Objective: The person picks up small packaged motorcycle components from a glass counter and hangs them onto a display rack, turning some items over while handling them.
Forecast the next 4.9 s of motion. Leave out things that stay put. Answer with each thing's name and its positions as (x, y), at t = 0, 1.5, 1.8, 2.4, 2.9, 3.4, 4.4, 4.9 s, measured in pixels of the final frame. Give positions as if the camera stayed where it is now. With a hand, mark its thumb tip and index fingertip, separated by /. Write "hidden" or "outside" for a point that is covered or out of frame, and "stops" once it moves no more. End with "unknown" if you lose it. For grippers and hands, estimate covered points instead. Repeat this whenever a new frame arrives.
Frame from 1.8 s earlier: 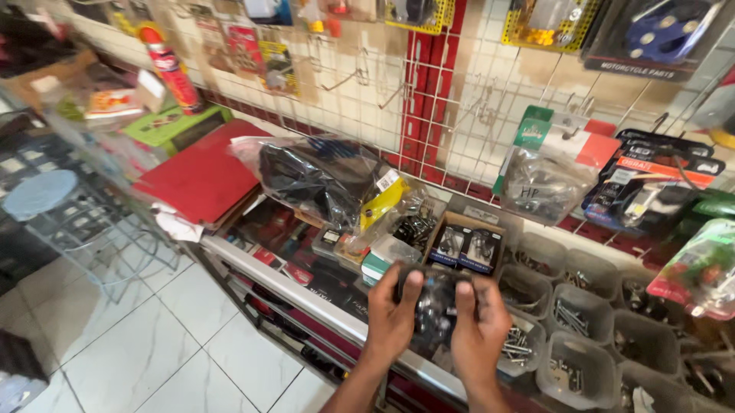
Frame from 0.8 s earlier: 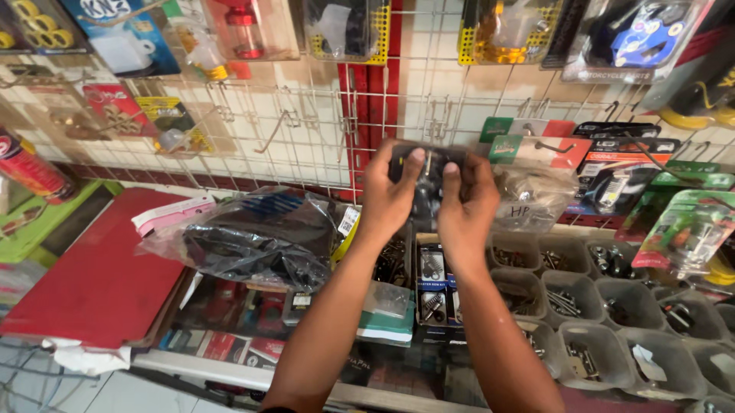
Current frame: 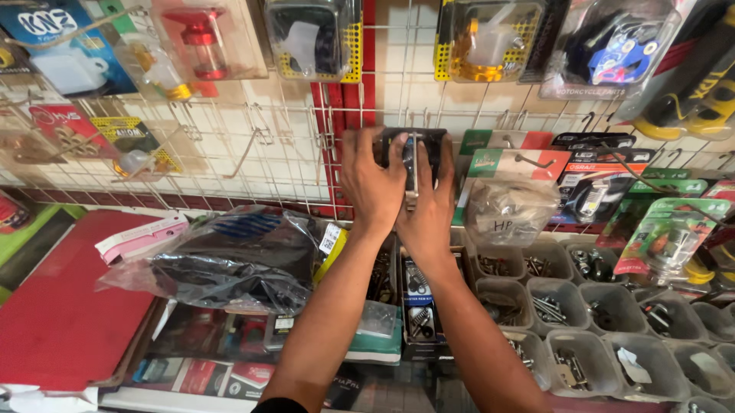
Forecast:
black carded blister pack of motorcycle parts: (411, 161) (436, 153) (436, 153) hidden hidden hidden hidden hidden
left hand: (402, 137)/(382, 133) (415, 381)/(392, 357) outside outside unknown
right hand: (393, 188)/(422, 143) (435, 404)/(421, 358) outside outside outside unknown

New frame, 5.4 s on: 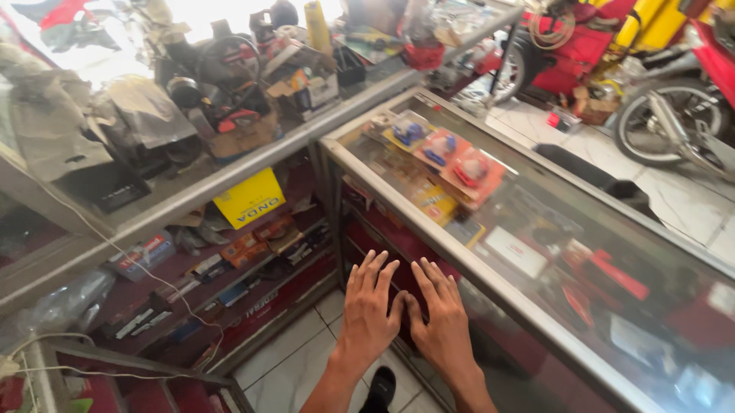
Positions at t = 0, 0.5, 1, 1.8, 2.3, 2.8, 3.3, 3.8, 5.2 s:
beige carded blister pack with silver round part: (380, 124) (380, 124) (380, 124) (380, 129) (391, 132) (385, 132) (384, 145) (424, 192) (496, 405)
left hand: (401, 294)/(394, 262) (382, 219)/(374, 190) (377, 169)/(372, 147) (362, 131)/(362, 125) (375, 125)/(371, 122) (379, 126)/(376, 128) (369, 143)/(374, 146) (403, 183)/(418, 191) (518, 403)/(516, 401)
right hand: (410, 298)/(417, 264) (386, 218)/(391, 186) (382, 179)/(385, 154) (360, 161)/(366, 128) (363, 151)/(379, 132) (364, 148)/(377, 134) (372, 157)/(385, 144) (407, 191)/(441, 177) (472, 400)/outside

